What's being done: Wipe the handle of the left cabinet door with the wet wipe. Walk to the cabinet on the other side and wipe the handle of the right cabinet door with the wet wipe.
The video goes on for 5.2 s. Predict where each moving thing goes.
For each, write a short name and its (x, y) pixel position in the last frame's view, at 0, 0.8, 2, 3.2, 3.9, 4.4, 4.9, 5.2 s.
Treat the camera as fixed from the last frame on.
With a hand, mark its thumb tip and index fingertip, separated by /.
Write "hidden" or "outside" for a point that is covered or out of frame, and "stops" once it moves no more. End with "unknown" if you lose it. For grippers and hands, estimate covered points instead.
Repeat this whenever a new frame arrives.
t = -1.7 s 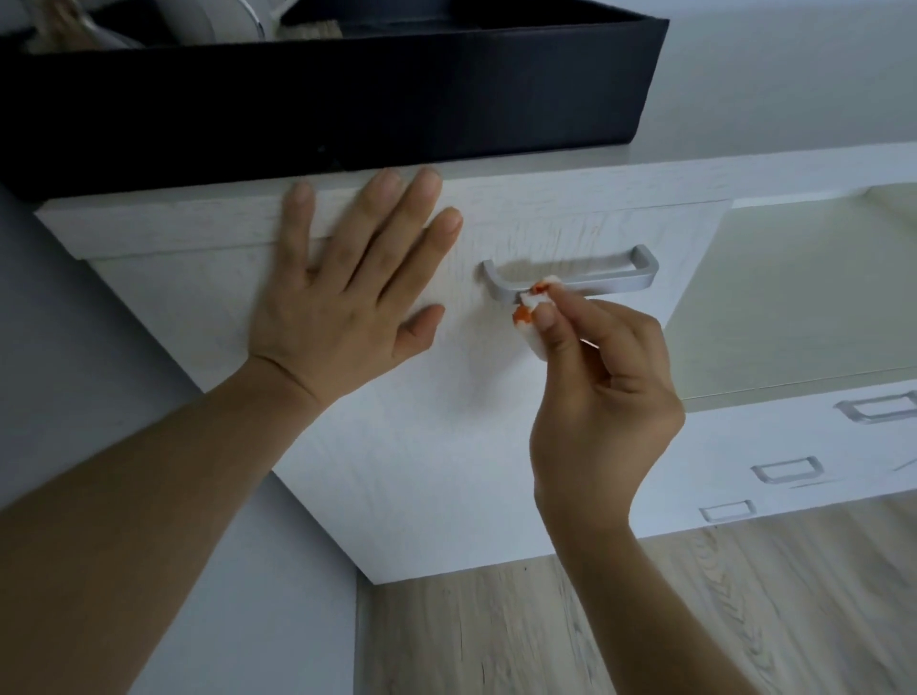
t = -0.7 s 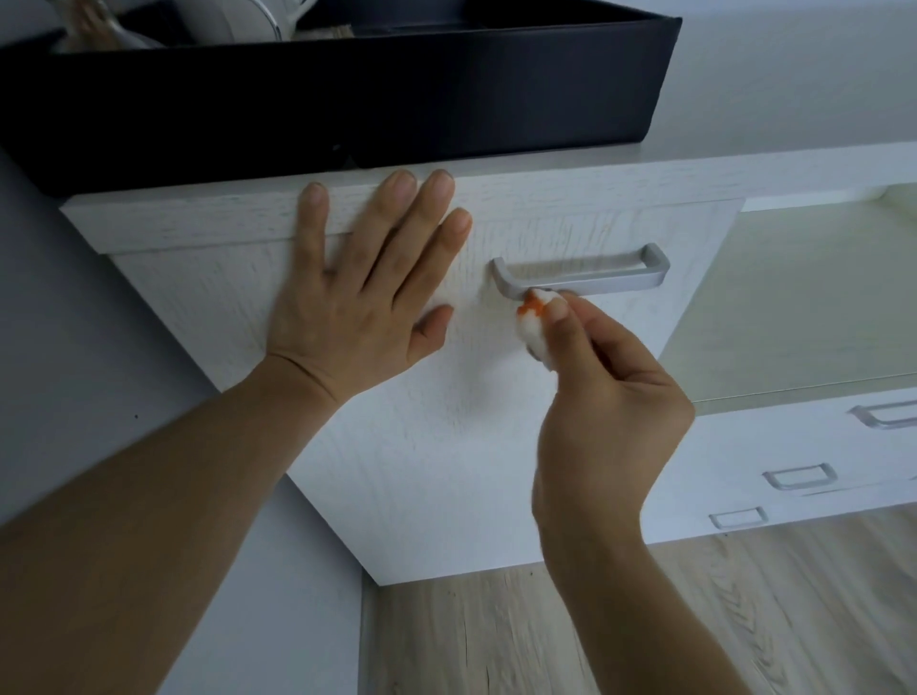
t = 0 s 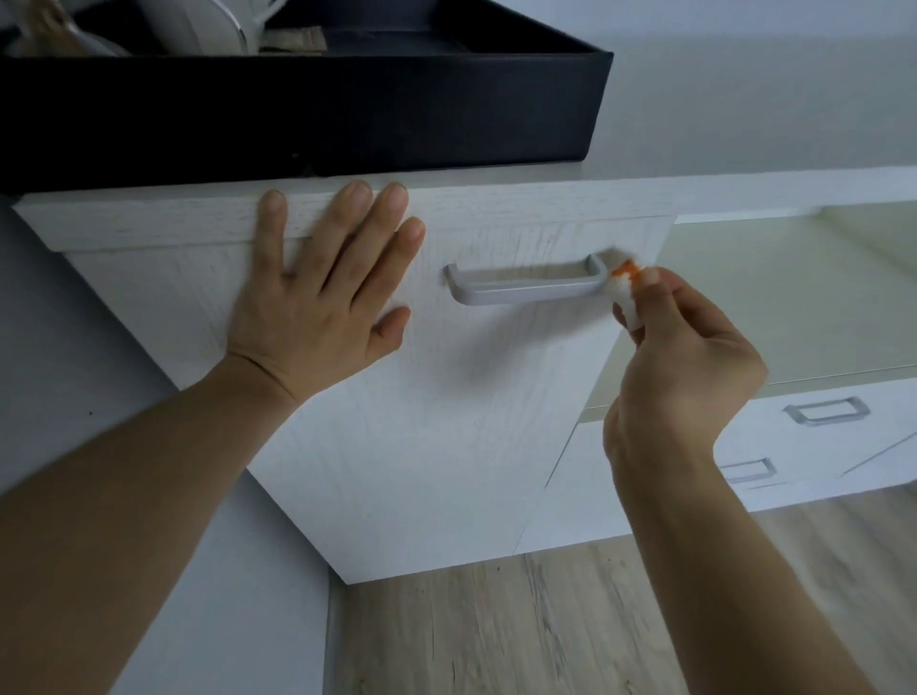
white wet wipe with orange stains: (623, 288) outside hidden hidden hidden hidden hidden hidden
left hand: (405, 295)/(404, 212) (375, 229)/(363, 104) unknown
right hand: (639, 271)/(631, 271) outside unknown

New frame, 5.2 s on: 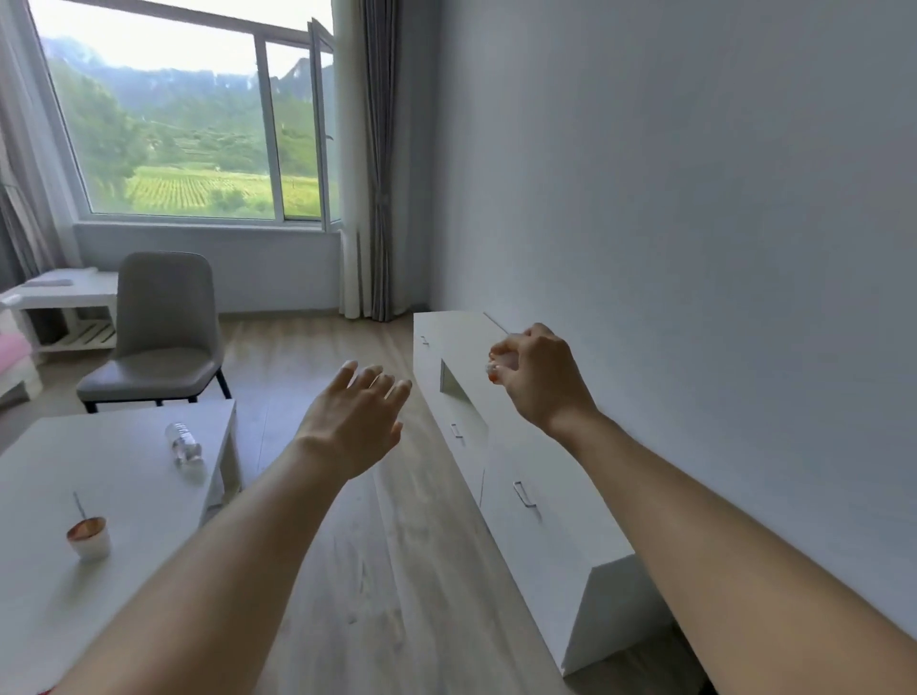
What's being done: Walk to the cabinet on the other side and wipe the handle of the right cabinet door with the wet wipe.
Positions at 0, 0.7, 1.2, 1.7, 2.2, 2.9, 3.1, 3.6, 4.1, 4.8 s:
white wet wipe with orange stains: (500, 365) (515, 322) (520, 310) (515, 375) (523, 459) (527, 511) stops
left hand: (406, 414)/(411, 366) (450, 307)/(461, 288) (485, 317)/(500, 306) (487, 378)/(505, 371) (499, 449)/(515, 438) (516, 490)/(520, 469) stops
right hand: (495, 364)/(495, 352) (491, 283)/(493, 285) (519, 306)/(521, 309) (515, 371)/(517, 374) (523, 457)/(522, 458) (528, 511)/(530, 506) stops

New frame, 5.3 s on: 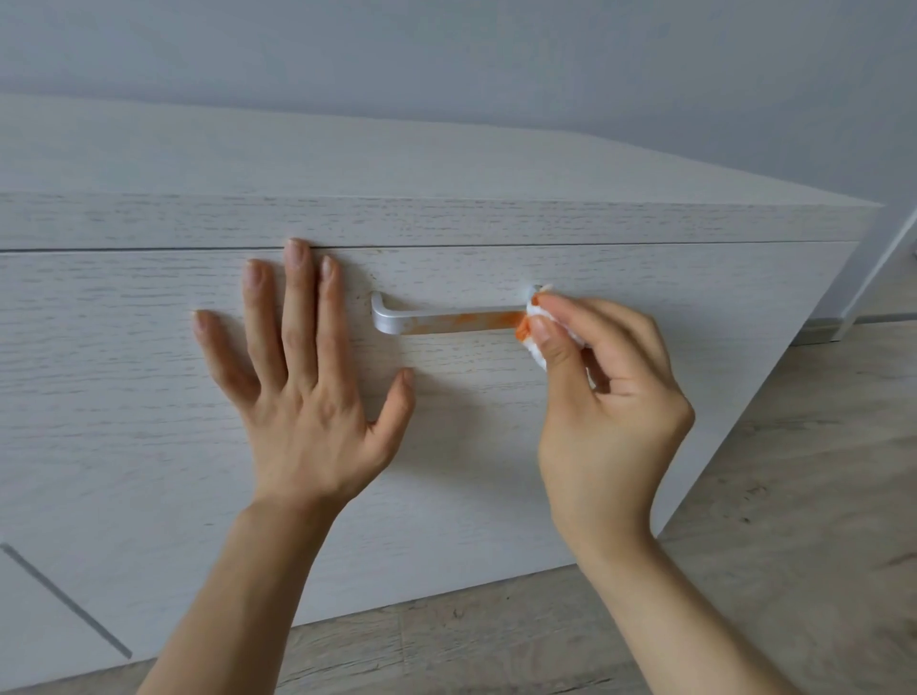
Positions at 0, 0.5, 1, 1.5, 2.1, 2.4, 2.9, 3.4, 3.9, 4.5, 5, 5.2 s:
white wet wipe with orange stains: (536, 325) (547, 323) (519, 338) (496, 348) (541, 305) (531, 311) (566, 345) (549, 331) (551, 332) (528, 330) (520, 331) (535, 327)
right hand: (551, 316)/(552, 294) (550, 324)/(563, 295) (533, 329)/(538, 306) (511, 334)/(508, 317) (552, 296)/(566, 285) (528, 315)/(536, 293) (554, 343)/(543, 332) (531, 328)/(553, 303) (543, 316)/(558, 306) (521, 323)/(528, 303) (514, 323)/(520, 303) (531, 320)/(543, 298)

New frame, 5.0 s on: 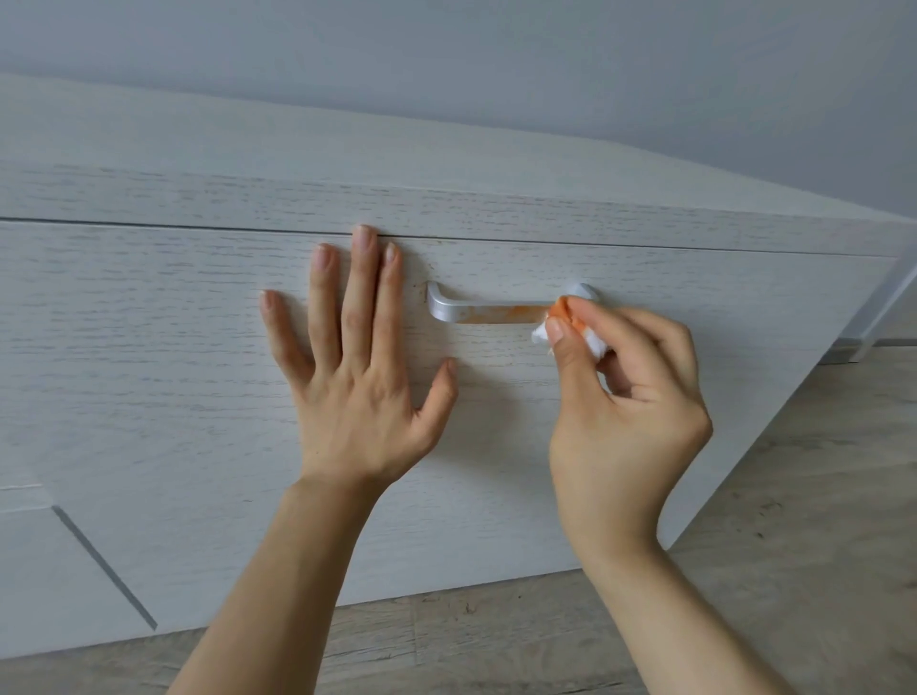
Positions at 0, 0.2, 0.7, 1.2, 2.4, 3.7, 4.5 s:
white wet wipe with orange stains: (569, 327) (585, 323) (567, 325) (550, 323) (548, 316) (520, 312) (531, 319)
right hand: (563, 318)/(570, 299) (581, 316)/(594, 295) (563, 316)/(585, 283) (552, 314)/(568, 290) (562, 297)/(575, 278) (506, 308)/(516, 288) (518, 308)/(536, 288)

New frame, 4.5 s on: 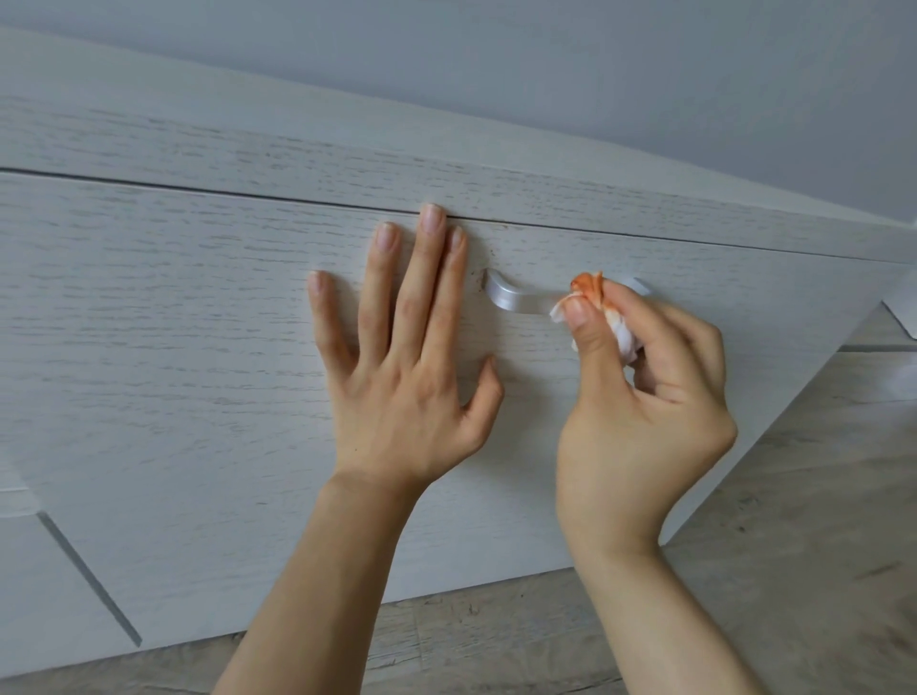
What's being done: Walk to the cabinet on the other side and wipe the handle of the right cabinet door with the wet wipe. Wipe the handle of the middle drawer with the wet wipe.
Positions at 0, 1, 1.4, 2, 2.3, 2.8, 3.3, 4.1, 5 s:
white wet wipe with orange stains: (596, 311) (595, 301) (534, 314) (685, 314) (670, 318) (462, 244) outside outside outside
left hand: (483, 340)/(435, 221) (477, 345)/(435, 221) (484, 335)/(434, 224) (476, 346)/(430, 223) (484, 349)/(430, 223) (308, 451)/(305, 328) outside outside outside
right hand: (583, 299)/(603, 279) (575, 276)/(596, 264) (513, 292)/(534, 295) (683, 285)/(683, 283) (662, 294)/(655, 287) (430, 238)/(437, 209) outside outside outside

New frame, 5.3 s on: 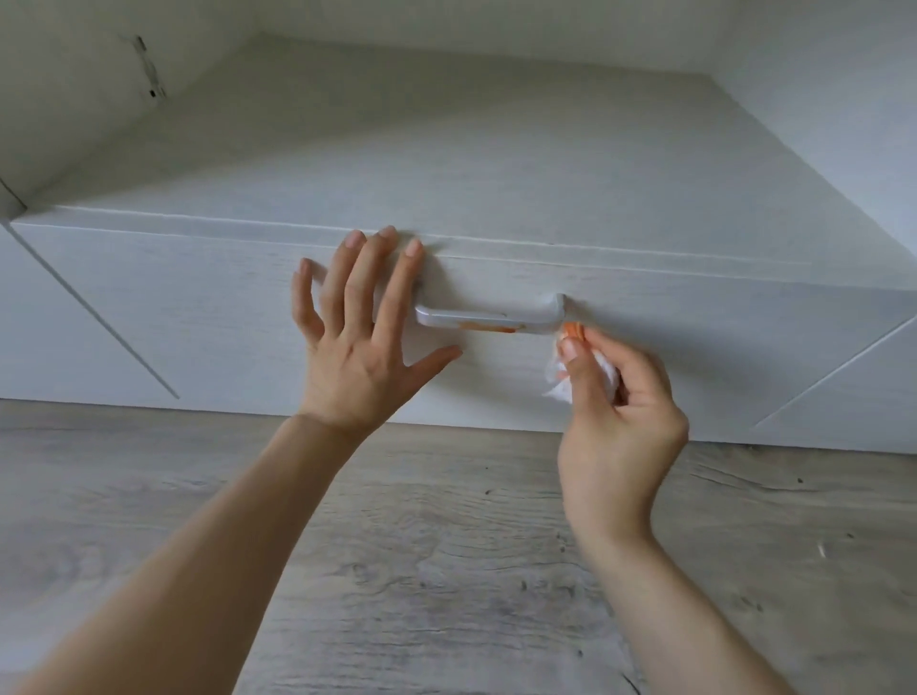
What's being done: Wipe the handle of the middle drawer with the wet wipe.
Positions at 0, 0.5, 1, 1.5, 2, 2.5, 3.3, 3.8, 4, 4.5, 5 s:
white wet wipe with orange stains: (582, 363) (580, 338) (549, 333) (591, 347) (579, 342) (544, 344) (509, 349) (514, 343) (476, 336) stops
left hand: (458, 327)/(397, 239) (460, 324)/(396, 236) (439, 324)/(394, 237) (430, 326)/(395, 237) (432, 327)/(394, 238) (413, 327)/(394, 236) (413, 329)/(393, 239) (413, 330)/(393, 238) (413, 330)/(396, 240) (395, 331)/(376, 233) (385, 330)/(357, 231)
right hand: (578, 340)/(586, 324) (569, 327)/(577, 302) (536, 314)/(537, 306) (591, 327)/(603, 303) (577, 324)/(587, 302) (535, 331)/(539, 311) (502, 332)/(510, 310) (507, 328)/(523, 311) (476, 323)/(486, 308) (463, 327)/(467, 303) (468, 321)/(489, 293)

